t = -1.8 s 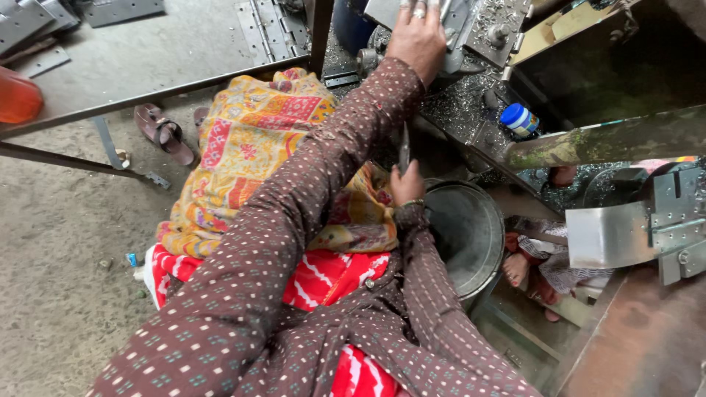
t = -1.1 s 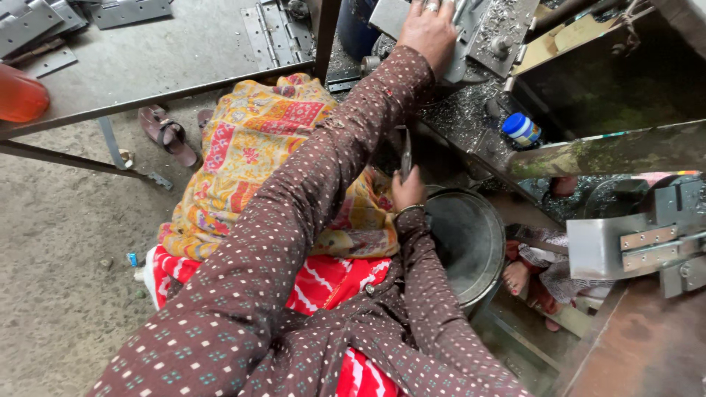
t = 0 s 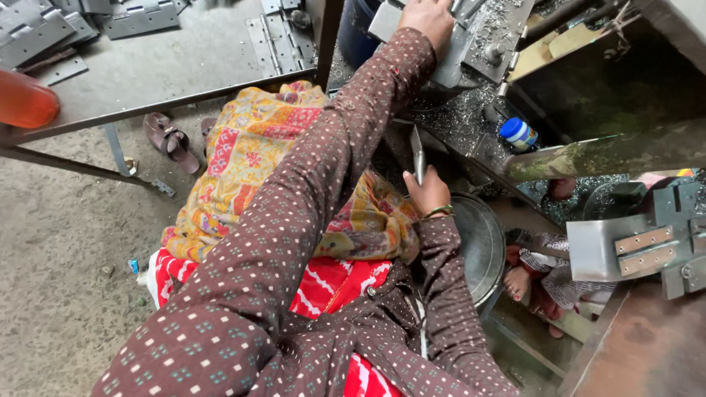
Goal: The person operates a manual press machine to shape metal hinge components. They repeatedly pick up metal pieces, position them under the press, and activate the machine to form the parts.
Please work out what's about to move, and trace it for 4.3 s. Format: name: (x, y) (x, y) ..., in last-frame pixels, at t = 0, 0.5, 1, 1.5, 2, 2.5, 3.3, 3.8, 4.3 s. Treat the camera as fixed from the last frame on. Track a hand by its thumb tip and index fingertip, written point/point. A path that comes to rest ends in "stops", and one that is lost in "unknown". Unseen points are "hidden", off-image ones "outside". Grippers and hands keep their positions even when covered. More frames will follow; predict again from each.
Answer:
metal press lever handle: (417, 152) (413, 158) (424, 152) (422, 156) (418, 157) (401, 161) (413, 164) (405, 161) (405, 163)
steel hinge: (455, 29) (453, 31) (442, 79) (414, 39) (438, 49) (437, 44) (441, 38) (447, 39) (454, 34)
left hand: (442, 27)/(439, 24) (439, 27)/(431, 26) (427, 97)/(432, 87) (439, 55)/(433, 19) (432, 75)/(426, 51) (430, 70)/(418, 58) (428, 55)/(427, 45) (435, 50)/(431, 45) (447, 28)/(440, 23)
right hand: (406, 178)/(424, 180) (403, 180)/(425, 174) (418, 173)/(434, 169) (413, 173)/(434, 166) (410, 177)/(430, 172) (392, 180)/(410, 173) (401, 182)/(418, 182) (393, 181)/(409, 179) (396, 180)/(413, 178)

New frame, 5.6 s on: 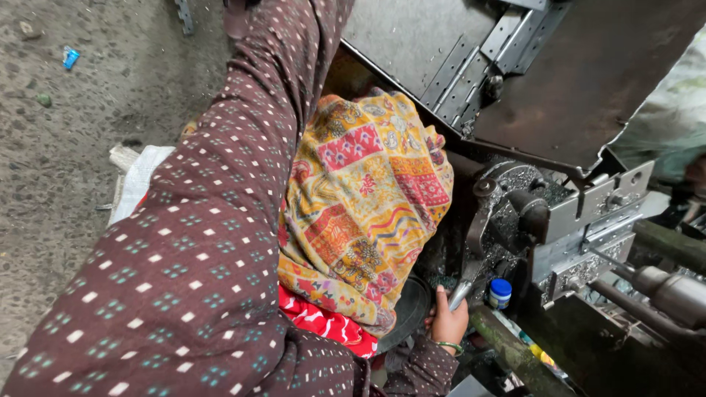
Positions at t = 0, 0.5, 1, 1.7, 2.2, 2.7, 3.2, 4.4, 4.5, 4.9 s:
metal press lever handle: (463, 287) (462, 284) (472, 285) (473, 284) (469, 278) (446, 272) (447, 260) (451, 267) (442, 254) (472, 283)
steel hinge: hidden hidden hidden (616, 303) (595, 282) (588, 284) (593, 269) (580, 242) (580, 244) (584, 255)
right hand: (441, 287)/(441, 294) (441, 284)/(442, 290) (448, 289)/(449, 295) (450, 292)/(452, 297) (446, 288)/(447, 297) (430, 277)/(438, 282) (423, 264)/(427, 268) (432, 271)/(435, 279) (424, 261)/(429, 268) (450, 295)/(458, 301)

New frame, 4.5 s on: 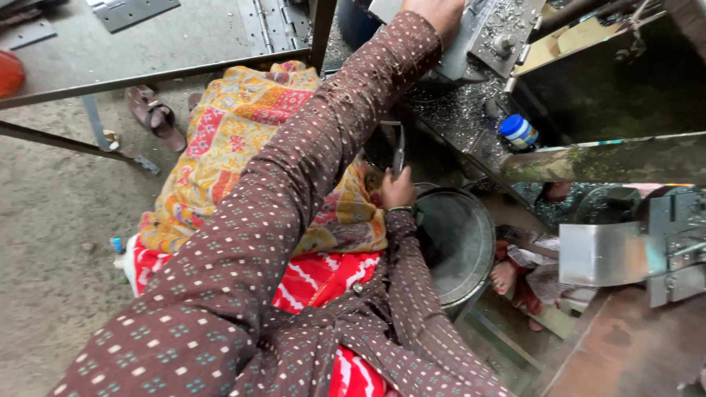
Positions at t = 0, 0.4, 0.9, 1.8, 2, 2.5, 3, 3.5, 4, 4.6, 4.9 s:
metal press lever handle: (398, 150) (419, 143) (417, 146) (418, 135) (411, 141) (417, 137) (422, 132) (419, 132) (422, 131) (417, 148) (407, 140)
steel hinge: (467, 19) (455, 22) (452, 40) (450, 15) (454, 11) (459, 15) (448, 21) stops
right hand: (389, 168)/(402, 170) (411, 170)/(429, 168) (407, 168)/(427, 161) (406, 163)/(427, 168) (400, 161)/(415, 167) (404, 163)/(421, 167) (410, 158)/(430, 161) (408, 155)/(428, 156) (410, 154)/(430, 155) (407, 168)/(417, 168) (401, 168)/(412, 169)

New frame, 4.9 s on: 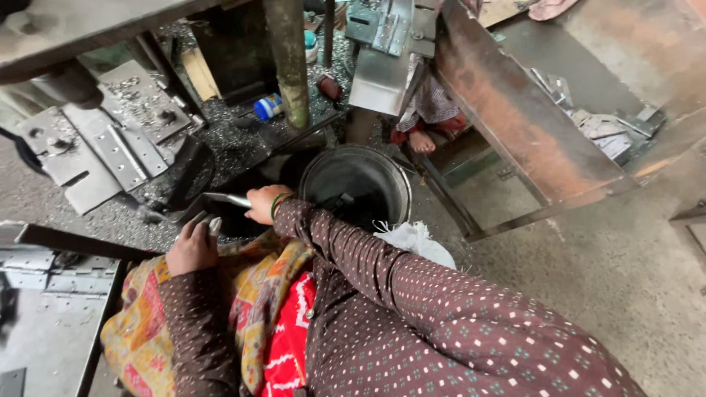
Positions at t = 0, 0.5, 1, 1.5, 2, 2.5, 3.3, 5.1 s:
metal press lever handle: (226, 198) (229, 192) (236, 186) (242, 190) (248, 200) (248, 203) (248, 200) (230, 192)
steel hinge: (128, 153) (128, 153) (140, 142) (153, 137) (139, 133) (149, 130) (136, 112) hidden
left hand: (213, 228)/(206, 221) (208, 223)/(204, 210) (161, 175)/(135, 164) (156, 158)/(150, 157) (147, 161)/(140, 159) (144, 140)/(137, 140) (136, 137)/(125, 129) unknown
right hand: (248, 214)/(257, 203) (244, 211)/(254, 200) (251, 203)/(266, 189) (253, 209)/(268, 194) (256, 214)/(266, 203) (259, 215)/(270, 204) (257, 216)/(266, 202) (247, 211)/(260, 203)

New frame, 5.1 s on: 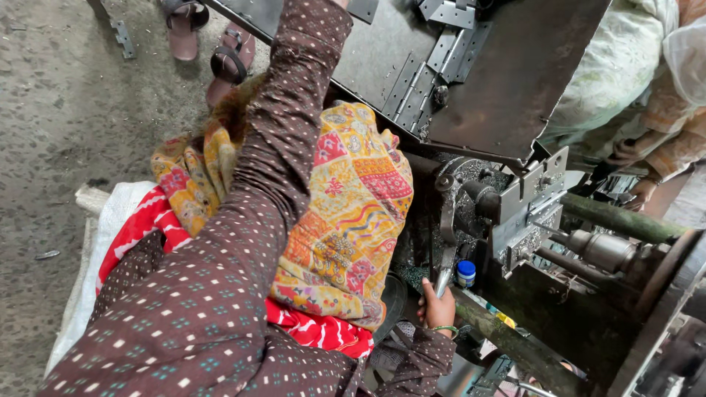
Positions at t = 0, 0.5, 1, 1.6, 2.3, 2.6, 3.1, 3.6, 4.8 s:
metal press lever handle: (445, 270) (443, 271) (441, 262) (445, 256) (439, 258) (439, 260) (405, 240) (417, 239) (421, 247)
steel hinge: hidden hidden (367, 72) (541, 203) (529, 234) (527, 235) (525, 227) (542, 218) (534, 222)
right hand: (426, 282)/(427, 290) (425, 280)/(426, 287) (423, 269)/(425, 278) (428, 266)/(434, 277) (424, 266)/(430, 275) (424, 265)/(429, 274) (392, 247)/(397, 252) (401, 253)/(403, 261) (403, 258)/(406, 268)

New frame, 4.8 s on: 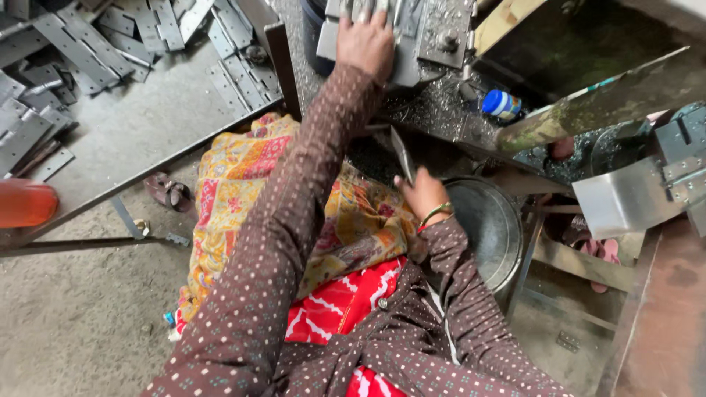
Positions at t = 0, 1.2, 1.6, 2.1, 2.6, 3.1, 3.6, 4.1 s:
steel hinge: (395, 28) (379, 54) (355, 29) (392, 36) (391, 35) (390, 37) (391, 37) (396, 27)
left hand: (380, 39)/(382, 33) (400, 65)/(393, 57) (390, 47)/(376, 16) (391, 69)/(383, 47) (385, 56)/(379, 47) (379, 67)/(372, 56) (382, 45)/(376, 40) (385, 45)/(380, 45)
right hand: (396, 180)/(415, 181) (394, 172)/(409, 173) (395, 172)/(410, 172) (396, 176)/(409, 175) (394, 174)/(410, 174) (382, 181)/(395, 180) (388, 178)/(403, 178) (394, 180)/(413, 181)

